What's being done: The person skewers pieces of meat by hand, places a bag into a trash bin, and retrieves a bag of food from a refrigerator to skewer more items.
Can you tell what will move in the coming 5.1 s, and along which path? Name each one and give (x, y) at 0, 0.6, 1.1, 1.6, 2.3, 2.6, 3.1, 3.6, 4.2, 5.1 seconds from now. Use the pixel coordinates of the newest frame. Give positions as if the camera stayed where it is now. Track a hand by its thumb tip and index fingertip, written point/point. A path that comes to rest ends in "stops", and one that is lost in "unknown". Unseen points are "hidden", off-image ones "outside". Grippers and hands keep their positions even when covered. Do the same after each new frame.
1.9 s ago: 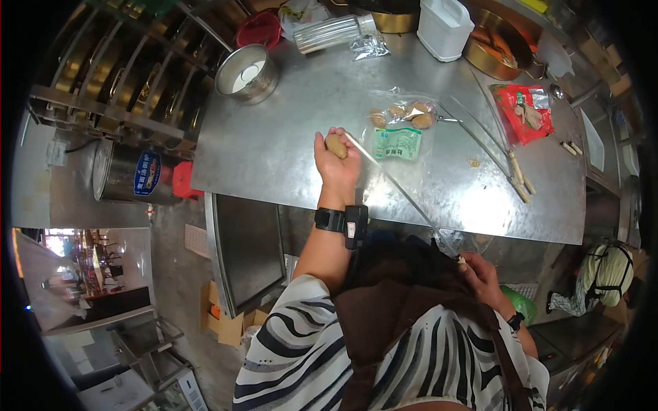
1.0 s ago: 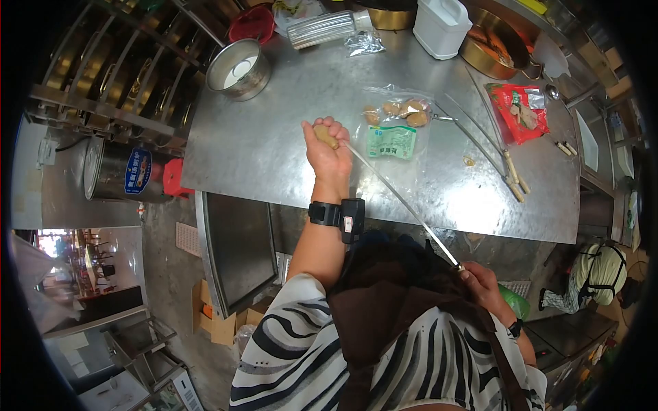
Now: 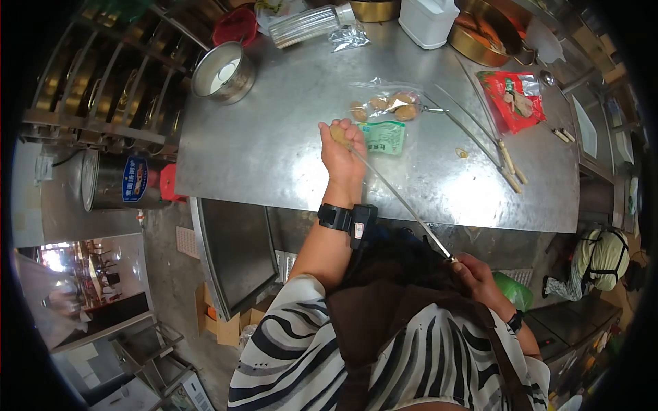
metal skewer with wooden handle: (403, 201) (401, 187) (397, 175) (384, 174) (415, 189) (443, 188) (461, 187) (478, 201) (482, 202) (455, 159)
tan oval meat piece: (339, 136) (369, 147) (352, 138) (349, 150) (384, 160) (419, 152) (449, 150) (473, 159) (482, 159) (435, 108)
clear food bag with green label: (383, 132) (383, 132) (383, 132) (383, 132) (383, 132) (383, 132) (383, 132) (392, 114) (392, 109) (405, 107)
stainless steel refrigerator door: (233, 255) (233, 255) (232, 243) (231, 241) (281, 231) hidden hidden hidden hidden hidden
left hand: (320, 121)/(337, 124) (338, 134)/(359, 136) (214, 277)/(202, 284) (228, 297)/(213, 300) (297, 254)/(292, 260) (319, 217)/(317, 206) (383, 192)/(384, 172) (403, 169)/(400, 163) (419, 113)/(414, 91) (474, 107)/(462, 89)
right hand: (456, 266)/(449, 266) (447, 251)/(439, 254) (435, 222)/(428, 227) (430, 230)/(426, 233) (471, 250)/(463, 250) (487, 257)/(479, 256) (490, 266)/(484, 261) (489, 275)/(486, 268) (490, 273)/(487, 266) (482, 243)/(475, 235)

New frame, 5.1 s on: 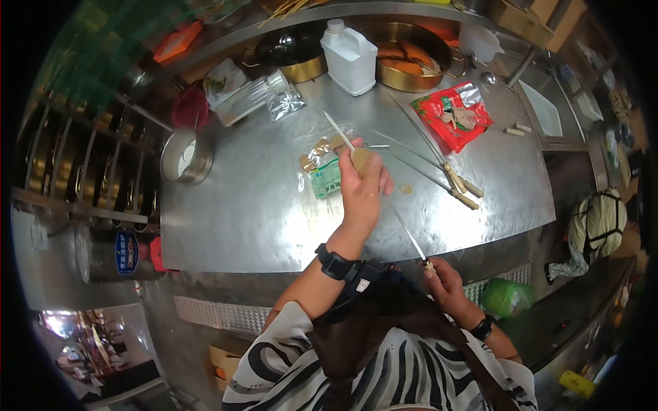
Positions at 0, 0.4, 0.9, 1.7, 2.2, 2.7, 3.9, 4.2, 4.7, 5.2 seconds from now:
metal skewer with wooden handle: (389, 201) (388, 201) (379, 206) (481, 142) (485, 149) stops
metal skewer with wooden handle: (429, 177) (429, 177) (429, 177) (429, 177) (420, 175) (420, 204) (375, 267) (384, 254) (373, 270) (373, 268)
tan oval meat piece: (361, 159) (352, 150) (339, 151) (461, 101) stops
tan oval meat piece: hidden hidden hidden hidden (346, 138) (337, 230) (290, 216) (311, 221) (295, 214) (296, 213)
clear food bag with green label: (325, 175) (325, 175) (325, 175) (332, 167) (333, 162) (336, 178) stops
left hand: (375, 158)/(365, 142) (359, 143)/(353, 130) (356, 143)/(352, 129) (345, 195)/(344, 178) (358, 154)/(351, 141) (333, 226)/(341, 220) (267, 215)/(283, 212) (292, 214)/(306, 216) (270, 204)/(289, 209) (274, 200)/(296, 209)
right hand: (427, 274)/(420, 268) (429, 281)/(425, 272) (433, 281)/(432, 269) (491, 184)/(496, 173) (460, 208)/(462, 200) (465, 253)/(464, 257) (438, 315)/(439, 312) (441, 308)/(442, 307) (434, 313)/(435, 310) (436, 310)/(435, 306)

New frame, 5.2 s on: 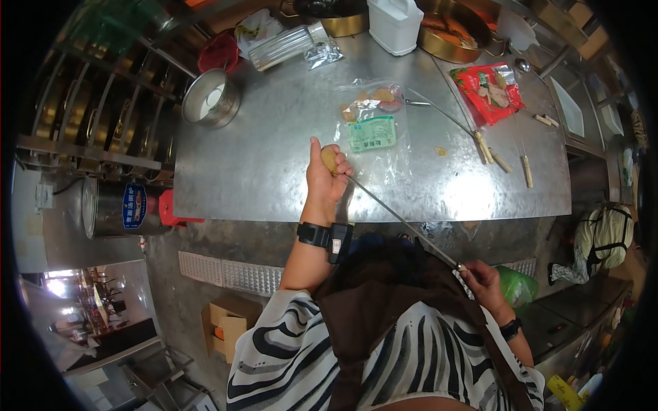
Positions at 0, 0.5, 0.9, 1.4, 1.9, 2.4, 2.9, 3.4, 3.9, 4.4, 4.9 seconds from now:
metal skewer with wooden handle: (405, 223) (408, 221) (411, 223) (416, 223) (493, 159) (517, 127) stops
metal skewer with pale wooden handle: (465, 109) (465, 109) (465, 109) (465, 109) (465, 109) (465, 109) (466, 109) (465, 116) (376, 91) (380, 101) (369, 124)
tan oval meat piece: (329, 159) (344, 159) (349, 162) (360, 165) (473, 101) (502, 84) stops
clear food bag with green label: (371, 130) (371, 130) (371, 130) (371, 130) (371, 130) (372, 131) (374, 123) (371, 117) (375, 116) (372, 118) (380, 121)
left hand: (312, 139)/(335, 150) (325, 140)/(354, 150) (328, 145)/(361, 155) (348, 147)/(378, 158) (378, 148)/(390, 151) (381, 165)/(378, 153) (389, 171)/(388, 153) (385, 147)/(383, 128) (383, 158)/(388, 137) (386, 160)/(390, 147) (396, 113)/(395, 91)
right hand: (463, 274)/(462, 271) (461, 276)/(462, 272) (458, 277)/(459, 272) (456, 270)/(456, 266) (514, 214)/(511, 214) (532, 157)/(535, 155) (484, 150)/(488, 140) (490, 153)/(491, 149) (391, 150)/(403, 149) (399, 155)/(409, 163) (403, 174)/(411, 181)

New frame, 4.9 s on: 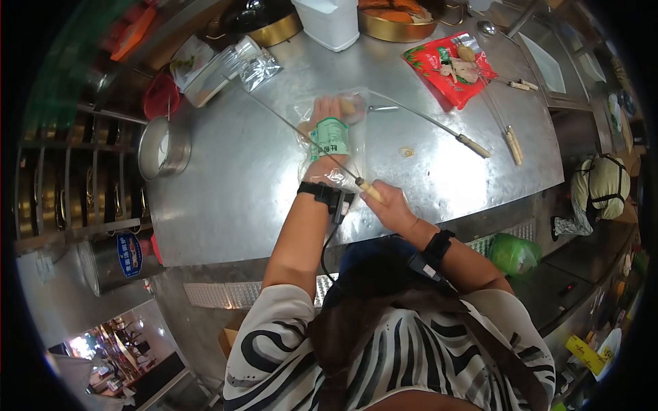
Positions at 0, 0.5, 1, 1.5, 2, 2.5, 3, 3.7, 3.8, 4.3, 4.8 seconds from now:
metal skewer with pale wooden handle: (317, 146) (327, 138) (377, 118) (352, 191) (380, 212) (349, 227) (342, 239) (344, 243) (343, 243) (349, 236) (379, 225)
tan oval meat piece: (347, 106) (381, 100) (371, 178) (266, 232) (222, 238) (229, 235) (226, 229) (236, 228) (241, 229) (268, 236) (348, 218)
clear food bag with green label: (331, 137) (355, 134) (363, 133) (366, 140) stops
left hand: (347, 123)/(339, 99) (383, 123)/(385, 105) (362, 186)/(369, 171) (269, 190)/(284, 185) (234, 186)/(254, 175) (235, 179)/(249, 173) (225, 195)/(237, 185) (230, 192)/(249, 189) (234, 192)/(254, 189) (252, 192)/(277, 187) (301, 174)/(329, 174)
right hand: (364, 194)/(375, 198) (374, 198)/(384, 201) (401, 188)/(406, 187) (429, 243)/(424, 238) (441, 269)/(436, 265) (430, 276)/(426, 268) (426, 284)/(424, 275) (424, 290)/(425, 280) (424, 291)/(425, 282) (416, 290)/(417, 279) (427, 276)/(430, 267)

